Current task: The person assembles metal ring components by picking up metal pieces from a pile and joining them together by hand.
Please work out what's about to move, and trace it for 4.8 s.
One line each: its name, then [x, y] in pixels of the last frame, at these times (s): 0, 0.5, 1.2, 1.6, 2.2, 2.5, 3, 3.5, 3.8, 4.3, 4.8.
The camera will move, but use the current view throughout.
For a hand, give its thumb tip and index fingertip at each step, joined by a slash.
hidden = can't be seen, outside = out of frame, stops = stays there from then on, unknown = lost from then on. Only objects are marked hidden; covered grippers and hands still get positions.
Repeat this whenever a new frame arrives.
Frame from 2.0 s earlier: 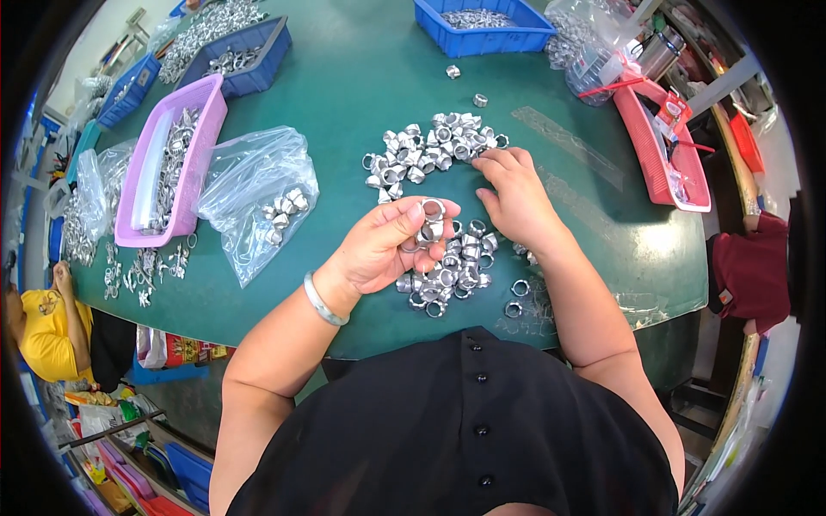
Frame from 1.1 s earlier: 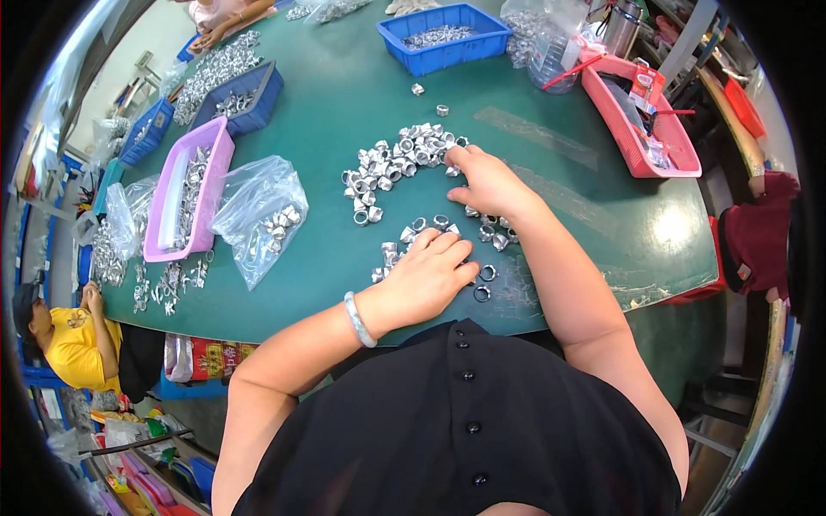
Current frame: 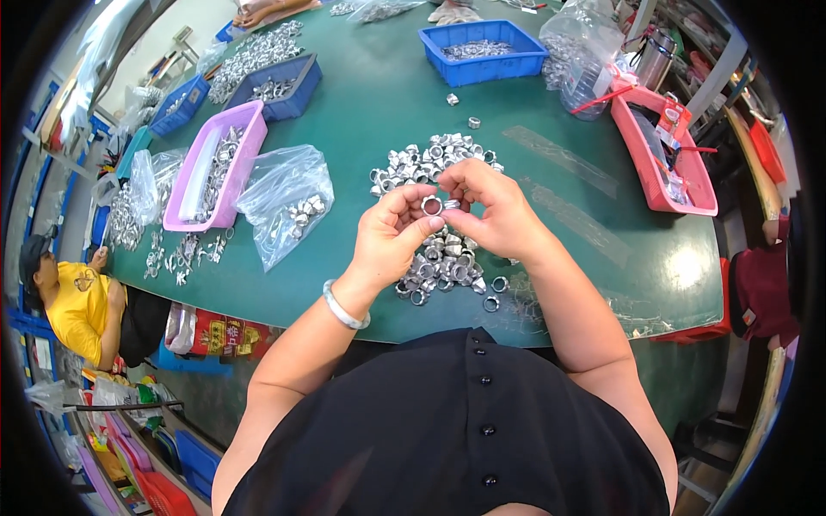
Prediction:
silver metal ring: [432, 205] [406, 194] [417, 233] [422, 236] [422, 213] [422, 203] [422, 210] [427, 220] hidden hidden hidden
silver metal ring: [452, 205] [448, 198] [444, 203] [432, 211] [427, 210] hidden hidden hidden hidden hidden hidden
left hand: [437, 220]/[435, 191] [385, 187]/[421, 194] [406, 203]/[431, 209] [419, 208]/[436, 203] [422, 216]/[431, 198] [420, 177]/[429, 174] [433, 186]/[438, 185] [441, 196]/[444, 190] [421, 189]/[422, 183] [430, 203]/[429, 184] [427, 204]/[429, 189]
right hand: [449, 213]/[446, 185] [455, 197]/[447, 169] [455, 198]/[443, 171] [470, 182]/[463, 142] [484, 195]/[474, 159] [478, 195]/[480, 163] [483, 197]/[481, 180] [476, 193]/[470, 179] [480, 195]/[471, 186] [478, 207]/[473, 197] [471, 204]/[469, 196]

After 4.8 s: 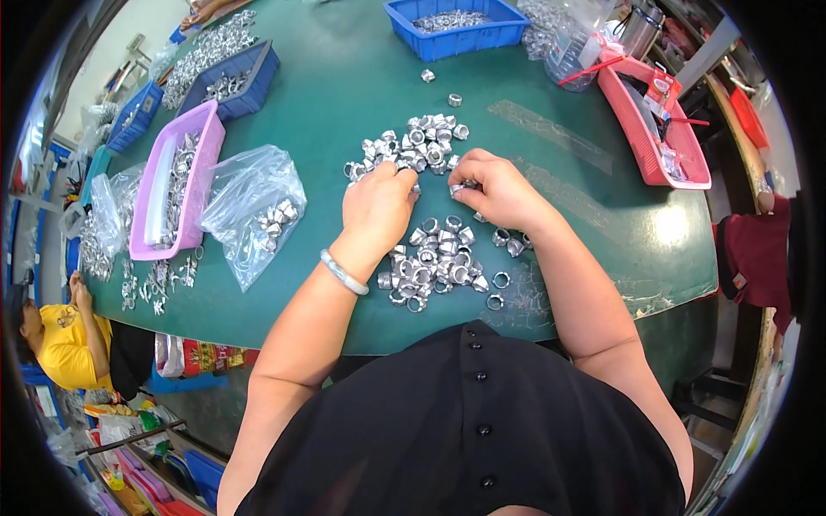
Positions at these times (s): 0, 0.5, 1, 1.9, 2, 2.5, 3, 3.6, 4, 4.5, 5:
silver metal ring: hidden [389, 182] [411, 211] [414, 225] [413, 220] [409, 220] [406, 219] hidden hidden hidden hidden
silver metal ring: [416, 191] [419, 175] [417, 184] [423, 209] [424, 206] hidden hidden hidden hidden hidden hidden
silver metal ring: [457, 188] [453, 179] [451, 181] [429, 188] [431, 186] [435, 188] [420, 205] hidden hidden hidden hidden
silver metal ring: hidden hidden hidden [451, 170] [453, 171] [451, 172] [447, 178] [438, 187] [442, 191] [429, 212] hidden
silver metal ring: hidden hidden hidden hidden hidden hidden hidden [454, 180] [453, 171] [440, 190] [433, 188]
left hand: [411, 196]/[411, 179] [422, 190]/[412, 167] [409, 175]/[425, 167] [415, 176]/[436, 196] [423, 181]/[437, 189] [436, 198]/[434, 176] [408, 173]/[425, 183] [434, 192]/[439, 190] [438, 203]/[440, 187] [419, 179]/[448, 194] [440, 201]/[438, 181]
right hand: [460, 192]/[457, 184] [452, 185]/[450, 176] [452, 185]/[450, 174] [455, 184]/[443, 154] [456, 185]/[444, 152] [456, 187]/[445, 156] [451, 193]/[442, 157] [456, 195]/[440, 149] [458, 186]/[452, 135] [450, 201]/[444, 140] [476, 164]/[471, 135]

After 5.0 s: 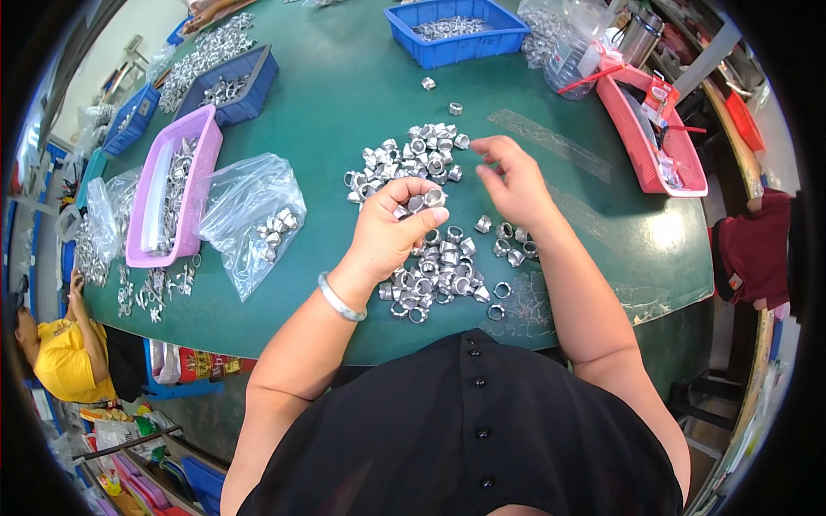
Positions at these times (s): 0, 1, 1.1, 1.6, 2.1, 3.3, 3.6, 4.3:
silver metal ring: [434, 197] [448, 216] [448, 217] [447, 220] [465, 241] hidden hidden hidden
left hand: [441, 211]/[438, 191] [451, 232]/[446, 206] [449, 233]/[444, 208] [449, 235]/[440, 215] [467, 257]/[460, 234] [437, 213]/[425, 189] [433, 205]/[434, 193] [438, 211]/[422, 157]
right hand: [476, 173]/[471, 144] [451, 194]/[440, 171] [452, 194]/[440, 172] [457, 192]/[456, 179] [452, 192]/[445, 165] [446, 206]/[437, 183] [441, 211]/[432, 186] [445, 205]/[442, 163]

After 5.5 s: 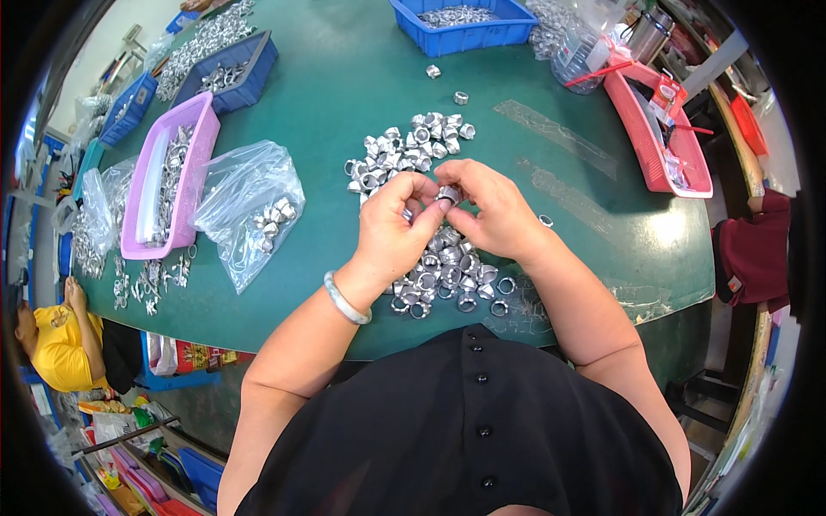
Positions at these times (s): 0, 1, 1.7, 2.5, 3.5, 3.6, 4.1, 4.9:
silver metal ring: [448, 195] [435, 195] [428, 180] [430, 222] hidden hidden hidden hidden
left hand: [444, 205]/[435, 194] [442, 209]/[424, 158] [427, 191]/[429, 165] [432, 186]/[445, 202] [447, 211]/[455, 184] [451, 219]/[458, 186] [473, 274]/[494, 247] [449, 216]/[456, 203]
right hand: [450, 210]/[445, 176] [453, 207]/[445, 166] [447, 198]/[456, 153] [448, 205]/[448, 160] [471, 164]/[455, 125] [466, 168]/[450, 131] [458, 174]/[442, 143] [455, 181]/[449, 151]

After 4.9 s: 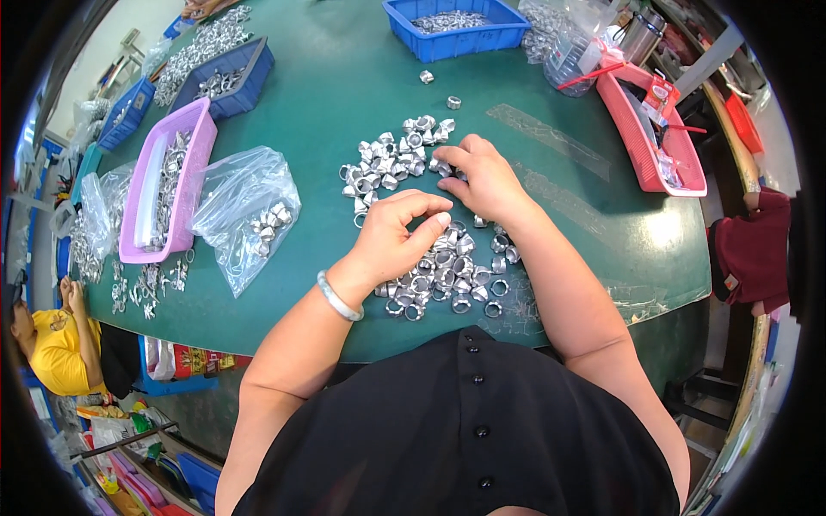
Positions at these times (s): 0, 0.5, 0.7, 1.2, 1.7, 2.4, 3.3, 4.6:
silver metal ring: [443, 168] [448, 171] [450, 173] [445, 171] [430, 199] [423, 184] hidden hidden
silver metal ring: hidden hidden hidden hidden hidden [437, 183] [442, 200] [428, 193]
left hand: [441, 220]/[449, 208] [441, 221]/[447, 208] [442, 221]/[445, 209] [435, 206]/[426, 187] [443, 213]/[427, 199] [409, 181]/[431, 183] [429, 196]/[430, 195] [434, 207]/[433, 178]
right hand: [449, 186]/[442, 156] [448, 188]/[447, 160] [454, 187]/[451, 162] [450, 190]/[444, 165] [441, 209]/[428, 184] [443, 198]/[443, 150] [438, 210]/[430, 168] [448, 196]/[445, 149]

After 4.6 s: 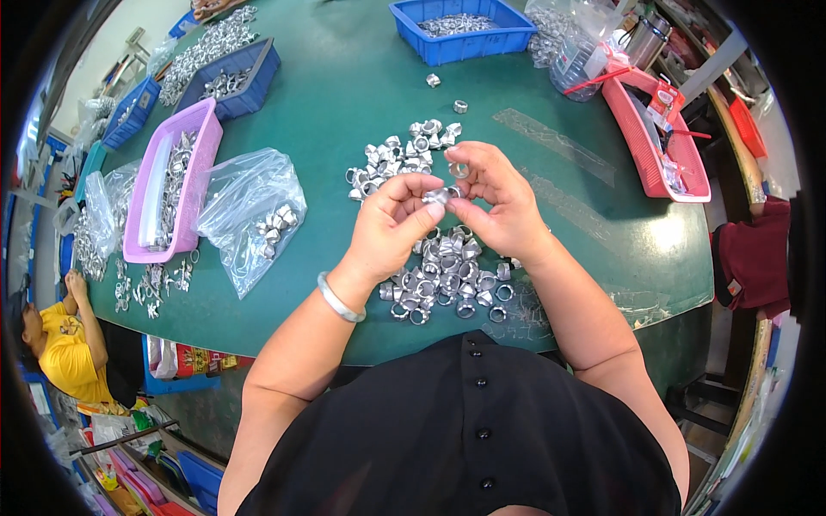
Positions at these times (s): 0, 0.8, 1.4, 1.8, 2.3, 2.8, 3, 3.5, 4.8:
silver metal ring: [434, 197] [419, 221] [416, 229] [419, 230] [415, 219] hidden hidden hidden hidden
silver metal ring: [452, 193] [445, 200] [438, 203] [441, 208] [444, 207] [411, 201] hidden hidden hidden
silver metal ring: [458, 169] [455, 170] [446, 172] [446, 175] [460, 160] [458, 175] [451, 186] [447, 190] [442, 196]
left hand: [440, 211]/[439, 182] [406, 176]/[438, 206] [420, 189]/[438, 208] [431, 195]/[446, 217] [452, 225]/[450, 199] [420, 197]/[429, 183] [428, 201]/[445, 191] [431, 203]/[443, 192] [433, 204]/[440, 196]
right hand: [454, 200]/[451, 153] [456, 199]/[450, 150] [456, 201]/[449, 151] [458, 202]/[446, 152] [468, 188]/[465, 136] [466, 190]/[465, 138] [460, 197]/[456, 143] [457, 199]/[457, 139] [450, 212]/[452, 141]

